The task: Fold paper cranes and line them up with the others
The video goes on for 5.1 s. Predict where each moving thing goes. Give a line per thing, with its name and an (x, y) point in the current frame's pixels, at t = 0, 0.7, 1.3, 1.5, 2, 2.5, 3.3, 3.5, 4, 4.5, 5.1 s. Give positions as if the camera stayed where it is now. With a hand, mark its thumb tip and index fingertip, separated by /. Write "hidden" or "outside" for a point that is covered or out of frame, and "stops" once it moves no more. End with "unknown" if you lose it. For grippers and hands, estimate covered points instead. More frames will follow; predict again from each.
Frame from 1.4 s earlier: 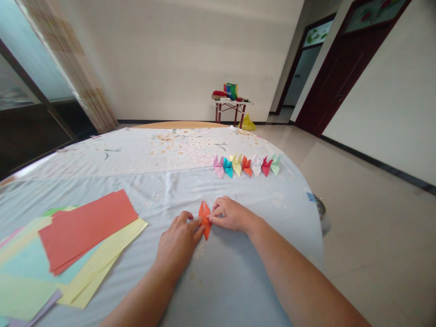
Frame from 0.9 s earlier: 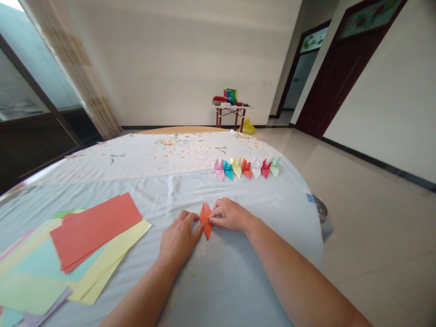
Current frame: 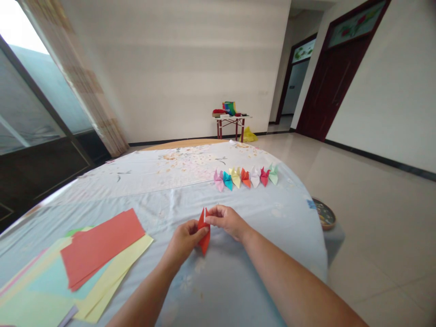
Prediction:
orange paper crane: (204, 233) (207, 236) (207, 236) (207, 236) (208, 238) (208, 237) (211, 243) (210, 242) (207, 233) (203, 234) (201, 238)
left hand: (209, 227)/(206, 233) (212, 230)/(207, 235) (212, 230)/(207, 236) (212, 230)/(207, 235) (214, 231)/(208, 236) (214, 231)/(208, 235) (218, 238)/(212, 241) (217, 235)/(212, 239) (212, 225)/(210, 233) (207, 222)/(211, 227) (208, 223)/(210, 231)
right hand: (206, 219)/(207, 218) (211, 209)/(212, 214) (211, 208)/(213, 215) (211, 209)/(213, 216) (211, 208)/(213, 216) (212, 210)/(213, 215) (208, 215)/(211, 219) (210, 210)/(210, 216) (210, 212)/(210, 217) (211, 215)/(209, 217) (210, 219)/(209, 217)

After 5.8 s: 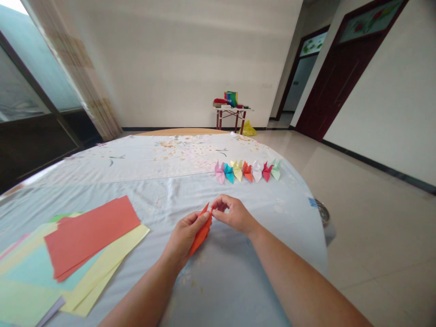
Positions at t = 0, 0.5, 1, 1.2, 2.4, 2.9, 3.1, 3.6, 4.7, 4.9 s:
left hand: (210, 213)/(211, 221) (210, 214)/(210, 220) (209, 212)/(209, 219) (207, 213)/(209, 214) (207, 213)/(208, 210) stops

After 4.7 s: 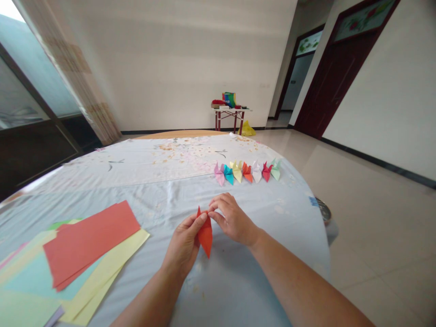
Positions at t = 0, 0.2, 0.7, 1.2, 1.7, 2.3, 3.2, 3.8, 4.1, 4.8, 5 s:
left hand: (207, 217)/(209, 214) (207, 216)/(208, 213) (205, 214)/(206, 216) (205, 213)/(207, 215) (211, 216)/(211, 222) (212, 217)/(213, 221) (214, 219)/(214, 228) (212, 218)/(213, 223) (212, 218)/(214, 219) (211, 218)/(212, 216) (210, 217)/(212, 214)

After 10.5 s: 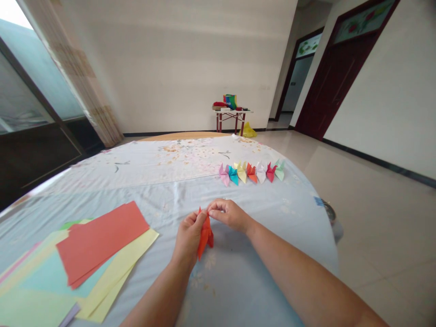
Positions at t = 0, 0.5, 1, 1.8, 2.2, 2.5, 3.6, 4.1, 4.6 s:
orange paper crane: (206, 233) (209, 230) (209, 230) (209, 231) (210, 231) (209, 230) (211, 220) (217, 217) (214, 213)
left hand: (209, 210)/(209, 220) (210, 212)/(211, 213) (210, 212)/(210, 215) (209, 213)/(210, 215) (209, 213)/(210, 215) (208, 212)/(209, 214) (215, 215)/(215, 214) (221, 219)/(220, 220) (217, 216)/(218, 216)
right hand: (210, 214)/(208, 217) (214, 207)/(209, 213) (211, 209)/(209, 213) (211, 210)/(209, 212) (211, 211)/(210, 214) (212, 209)/(209, 211) (213, 206)/(213, 210) (215, 205)/(218, 210) (230, 188)/(223, 197)

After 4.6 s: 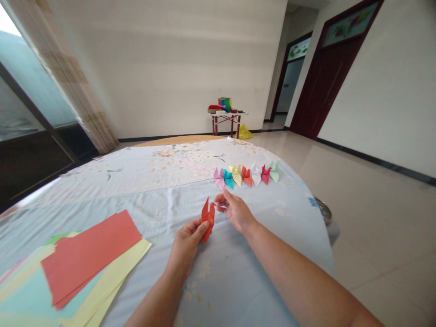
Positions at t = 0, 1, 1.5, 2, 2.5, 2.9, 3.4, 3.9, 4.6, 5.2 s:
left hand: (211, 223)/(212, 223) (206, 220)/(204, 227) (207, 223)/(208, 219) (209, 224)/(209, 215) (210, 221)/(206, 226) (213, 224)/(216, 228) (215, 225)/(216, 232) stops
right hand: (224, 193)/(218, 202) (210, 212)/(205, 225) (207, 218)/(206, 222) (207, 220)/(211, 217) (213, 209)/(216, 209) (213, 208)/(215, 211) (216, 205)/(217, 208) stops

